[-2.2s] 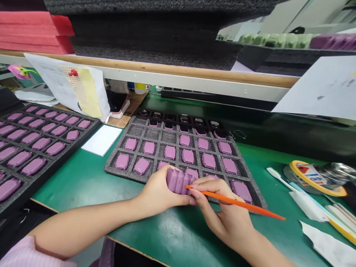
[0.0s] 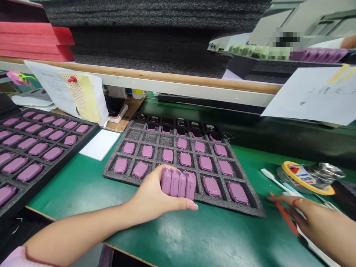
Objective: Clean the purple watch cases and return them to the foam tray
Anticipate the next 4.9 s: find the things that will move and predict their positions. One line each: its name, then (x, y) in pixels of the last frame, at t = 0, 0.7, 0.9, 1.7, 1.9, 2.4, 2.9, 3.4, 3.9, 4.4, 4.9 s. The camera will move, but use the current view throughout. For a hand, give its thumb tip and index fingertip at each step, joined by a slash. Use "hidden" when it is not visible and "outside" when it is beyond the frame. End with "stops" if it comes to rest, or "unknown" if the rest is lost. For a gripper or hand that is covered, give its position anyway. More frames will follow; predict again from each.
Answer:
stack of purple watch cases: (179, 184) (181, 192) (187, 195) (182, 197) (183, 199) (181, 196) (179, 192) (184, 185) (184, 187) (180, 188) (177, 183)
left hand: (198, 208)/(176, 176) (203, 208)/(187, 177) (178, 165)/(190, 178) (208, 232)/(196, 198) (201, 225)/(200, 190) (198, 212)/(199, 187) (196, 205)/(195, 184) (199, 219)/(180, 155) (200, 214)/(193, 179) (200, 211)/(185, 178) (193, 204)/(177, 168)

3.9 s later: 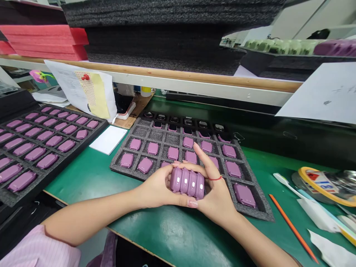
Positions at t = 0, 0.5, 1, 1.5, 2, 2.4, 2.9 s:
stack of purple watch cases: (187, 182) (184, 184) (181, 180) (179, 178) (178, 178) (178, 179) (181, 180)
orange plastic stick: (293, 229) (293, 229) (293, 229) outside outside outside outside
left hand: (202, 208)/(197, 176) (202, 207)/(189, 175) (195, 200)/(182, 165) (193, 193)/(186, 168) (192, 192)/(183, 169) (192, 193)/(185, 170) (196, 197)/(188, 173)
right hand: (171, 191)/(189, 144) (172, 190)/(187, 148) (271, 193)/(276, 202) (353, 185)/outside outside outside (353, 163)/(345, 161)

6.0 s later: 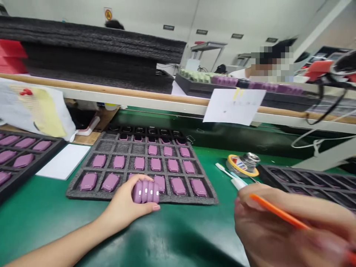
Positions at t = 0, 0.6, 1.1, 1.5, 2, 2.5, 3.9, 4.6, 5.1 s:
orange plastic stick: (289, 218) (186, 205) (187, 215) (178, 192) (176, 187) (176, 192) (177, 210) (174, 213) (173, 207)
left hand: (157, 205)/(152, 183) (162, 209)/(152, 184) (162, 210)/(153, 185) (162, 211)/(153, 186) (162, 214)/(153, 187) (162, 215)/(153, 187) (161, 213)/(153, 187) (159, 208)/(152, 187) (162, 209)/(152, 188)
right hand: (292, 215)/(250, 204) (163, 199)/(161, 206) (162, 201)/(160, 208) (157, 193)/(155, 197) (156, 194)/(157, 199) (155, 196)/(157, 203) (153, 204)/(153, 210) (153, 204)/(151, 211) (150, 203)/(150, 210)

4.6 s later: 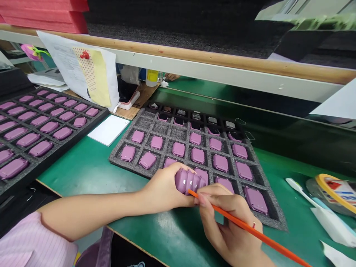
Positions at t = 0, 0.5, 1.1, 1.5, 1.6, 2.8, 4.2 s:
orange plastic stick: (249, 228) (248, 221) (244, 221) (279, 248) hidden (305, 224) (305, 224)
small folded white wipe: (334, 228) (334, 228) (334, 228) (334, 228) (327, 226) (235, 207) (226, 210)
left hand: (202, 204)/(194, 177) (207, 206)/(194, 178) (205, 207)/(194, 178) (204, 207)/(192, 177) (207, 213)/(192, 176) (206, 212)/(194, 176) (207, 205)/(196, 177)
right hand: (200, 199)/(202, 207) (197, 196)/(199, 205) (194, 197)/(197, 204) (215, 201)/(218, 213) (286, 200)/(284, 210) (217, 197)/(216, 195) (209, 196)/(215, 203)

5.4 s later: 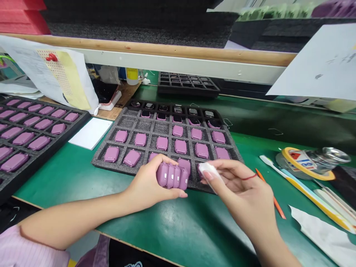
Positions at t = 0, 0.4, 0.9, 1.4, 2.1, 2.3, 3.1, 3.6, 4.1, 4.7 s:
small folded white wipe: (211, 174) (178, 184) (175, 184) (177, 176) (170, 193) (174, 186) (177, 191) (187, 195) (184, 196) (184, 199)
right hand: (205, 168)/(207, 165) (185, 182)/(177, 178) (182, 182)/(175, 178) (183, 177)/(177, 173) (175, 186)/(169, 184) (176, 182)/(169, 181) (175, 183)/(170, 181) (179, 185)/(183, 189) (176, 186)/(181, 193) (175, 190)/(179, 195)

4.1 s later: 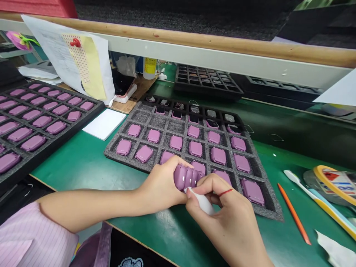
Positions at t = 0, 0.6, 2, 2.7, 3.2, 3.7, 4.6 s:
stack of purple watch cases: (187, 178) (187, 180) (184, 177) (187, 180) (182, 174) (186, 179) (179, 175)
small folded white wipe: (201, 201) (201, 204) (198, 199) (254, 204) (299, 220) stops
large white cloth: (338, 251) (338, 251) (338, 251) (338, 251) outside outside (172, 184)
left hand: (197, 197)/(191, 171) (195, 200)/(191, 172) (194, 196)/(192, 172) (201, 203)/(189, 172) (196, 190)/(188, 166) (200, 202)/(190, 170) (197, 202)/(189, 174)
right hand: (191, 188)/(197, 197) (189, 192)/(194, 198) (186, 187)/(185, 185) (229, 186)/(230, 188) (355, 231)/(338, 220) (327, 219)/(342, 231) (183, 176)/(181, 178)

